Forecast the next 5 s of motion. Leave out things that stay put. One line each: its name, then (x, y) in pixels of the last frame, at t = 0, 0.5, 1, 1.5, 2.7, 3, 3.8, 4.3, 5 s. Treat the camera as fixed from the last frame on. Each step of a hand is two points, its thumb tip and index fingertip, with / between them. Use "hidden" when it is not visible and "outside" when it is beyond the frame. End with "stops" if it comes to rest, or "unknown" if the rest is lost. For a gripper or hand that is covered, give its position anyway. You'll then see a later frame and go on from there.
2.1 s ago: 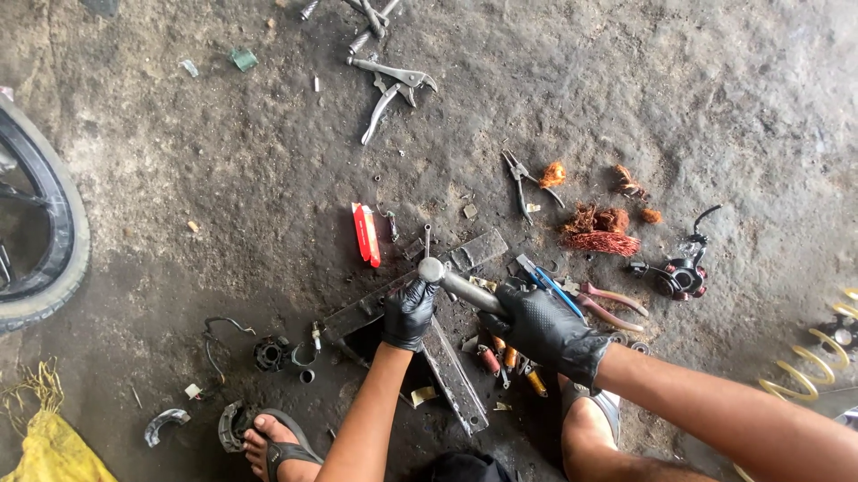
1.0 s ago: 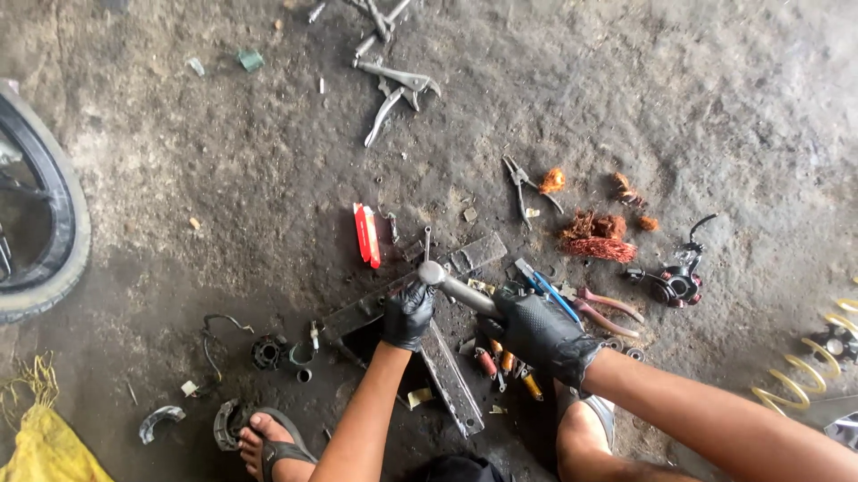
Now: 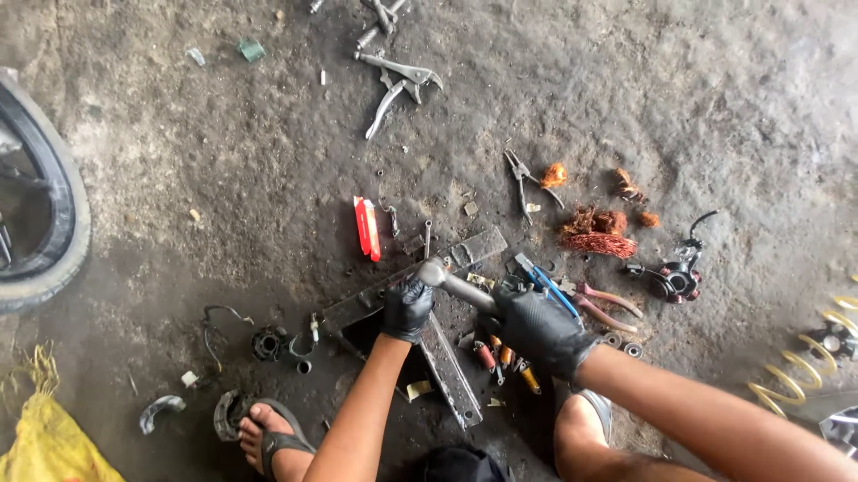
metal hammer: (460, 288) (461, 279) (481, 280) (478, 285) (477, 286) (477, 285) (455, 281) (453, 280) (458, 270)
right hand: (480, 321)/(489, 316) (481, 313)/(491, 312) (496, 314)/(510, 315) (496, 319)/(505, 319) (493, 323)/(501, 322) (495, 321)/(502, 321) (482, 315)/(482, 310) (479, 314)/(487, 308) (481, 303)/(489, 298)

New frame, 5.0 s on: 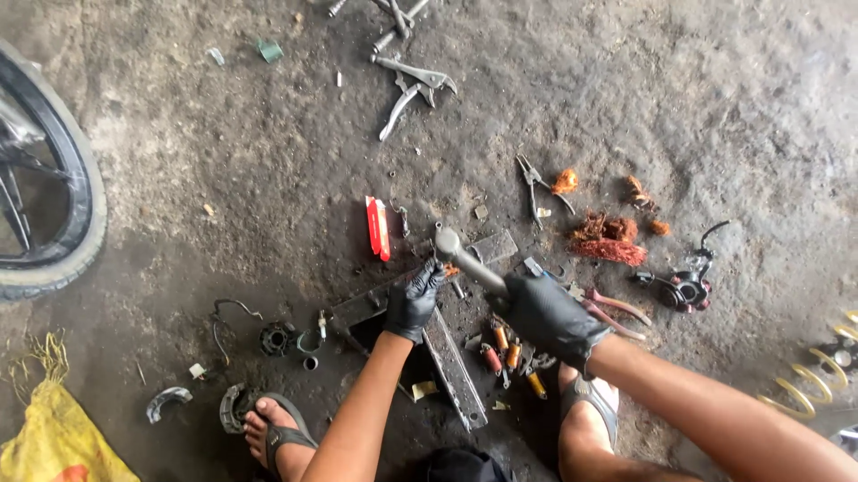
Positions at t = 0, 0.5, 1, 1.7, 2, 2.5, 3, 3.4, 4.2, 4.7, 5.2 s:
metal hammer: (469, 265) (467, 272) (467, 273) (483, 276) (487, 274) (495, 268) (465, 265) (458, 273) (478, 262) (489, 263) (470, 273)
right hand: (492, 299)/(499, 295) (488, 307)/(496, 306) (484, 308)/(489, 297) (498, 309)/(508, 309) (497, 308)/(508, 312) (503, 304)/(510, 298) (488, 298)/(496, 291) (484, 310)/(485, 308) (497, 300)/(502, 300) (508, 304)/(514, 302) (495, 311)/(506, 303)

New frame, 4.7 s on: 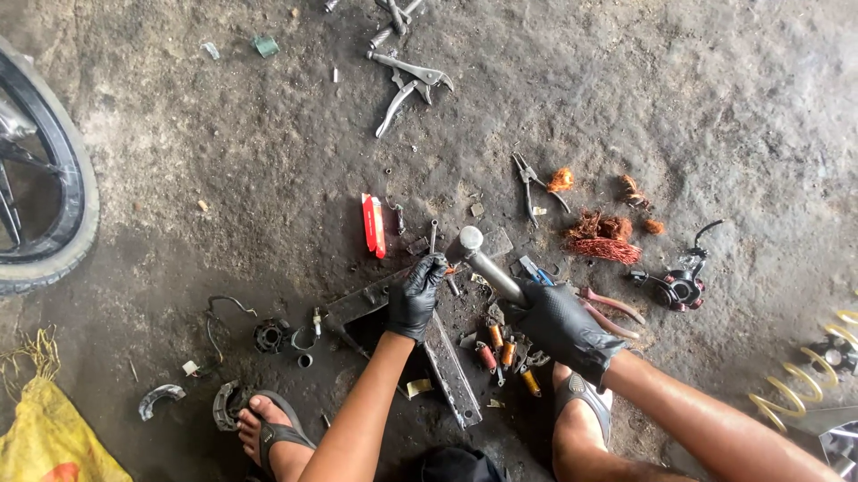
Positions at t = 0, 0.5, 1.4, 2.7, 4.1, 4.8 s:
metal hammer: (488, 268) (469, 278) (470, 273) (478, 278) (467, 283) (469, 285)
right hand: (507, 308)/(513, 306) (494, 315)/(505, 308) (491, 310)/(498, 304) (495, 314)/(508, 313) (489, 314)/(494, 313) (487, 320)/(493, 311)

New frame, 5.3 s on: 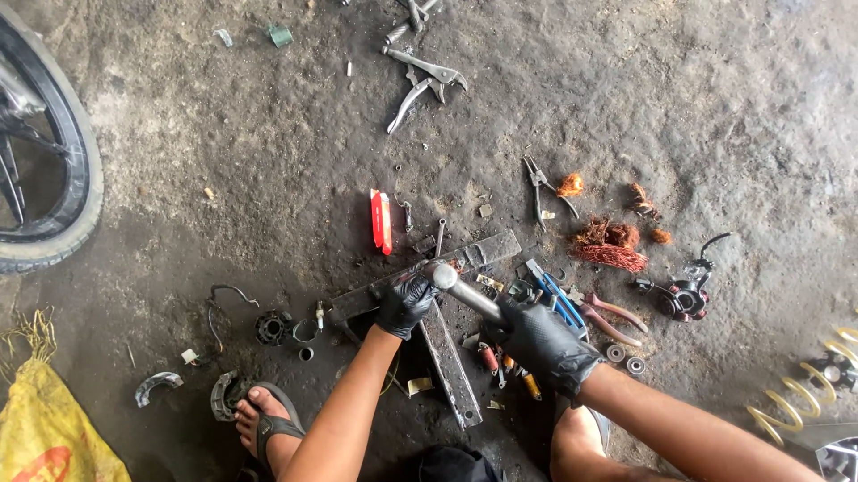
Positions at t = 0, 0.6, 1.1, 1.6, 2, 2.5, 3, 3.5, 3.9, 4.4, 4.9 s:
right hand: (485, 328)/(497, 319) (499, 327)/(499, 303) (497, 321)/(505, 314) (487, 322)/(500, 313) (491, 314)/(501, 309) (493, 311)/(499, 304) (487, 314)/(498, 311) (487, 314)/(495, 310) (485, 318)/(494, 314) (481, 315)/(489, 309) (486, 321)/(492, 304)

